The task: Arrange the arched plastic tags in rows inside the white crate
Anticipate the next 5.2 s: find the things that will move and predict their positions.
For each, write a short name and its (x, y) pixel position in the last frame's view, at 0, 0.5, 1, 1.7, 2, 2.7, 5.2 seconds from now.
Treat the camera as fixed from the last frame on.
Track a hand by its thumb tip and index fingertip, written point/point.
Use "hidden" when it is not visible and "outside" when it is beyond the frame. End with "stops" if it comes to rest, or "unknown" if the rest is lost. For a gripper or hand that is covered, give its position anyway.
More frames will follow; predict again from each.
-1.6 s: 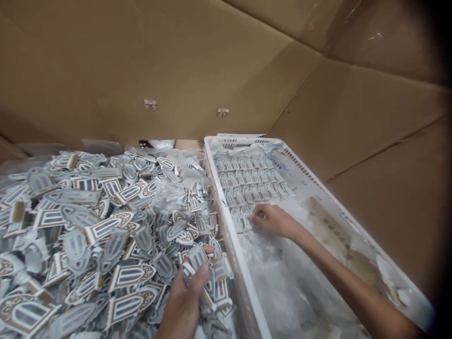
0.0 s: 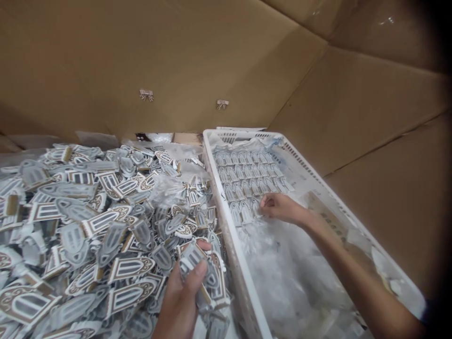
bunch of arched plastic tags: (194, 266) (196, 264) (211, 277) (217, 289) (211, 285) (210, 282) (196, 272)
arched plastic tag: hidden hidden (209, 271) (271, 188) (273, 195) (266, 205) (264, 207)
left hand: (203, 254)/(201, 246) (202, 250)/(203, 246) (217, 268)/(226, 260) (242, 281)/(235, 281) (235, 273)/(231, 275) (233, 269)/(229, 274) (196, 244)/(200, 243)
right hand: (261, 211)/(262, 209) (255, 204)/(256, 203) (219, 277)/(212, 255) (284, 186)/(282, 183) (275, 194)/(285, 199) (266, 204)/(271, 205) (289, 188)/(295, 190)

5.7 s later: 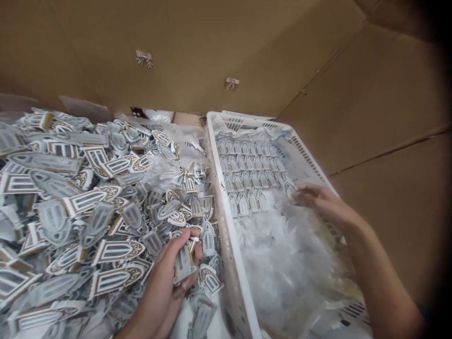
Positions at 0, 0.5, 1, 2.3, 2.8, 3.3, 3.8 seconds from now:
arched plastic tag: (290, 191) (274, 198) stops
arched plastic tag: hidden hidden hidden (184, 269) (279, 172) (300, 183) (283, 197)
left hand: (188, 233)/(190, 232) (191, 234)/(194, 236) (190, 234)/(192, 235) (180, 232)/(192, 234) (167, 225)/(182, 228) (174, 225)/(180, 228) (175, 223)/(181, 230)
right hand: (288, 192)/(293, 192) (277, 199)/(278, 197) (271, 201)/(275, 198) (196, 309)/(190, 289) (306, 203)/(292, 194) (304, 190)/(308, 191) (292, 203)/(290, 201)

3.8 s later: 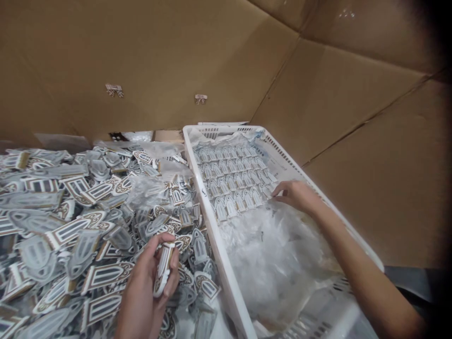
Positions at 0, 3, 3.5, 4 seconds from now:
arched plastic tag: (164, 268) (277, 193) (272, 192) (273, 193)
right hand: (275, 197)/(273, 196) (283, 198)/(282, 196) (278, 201)/(277, 199) (278, 193)/(276, 195)

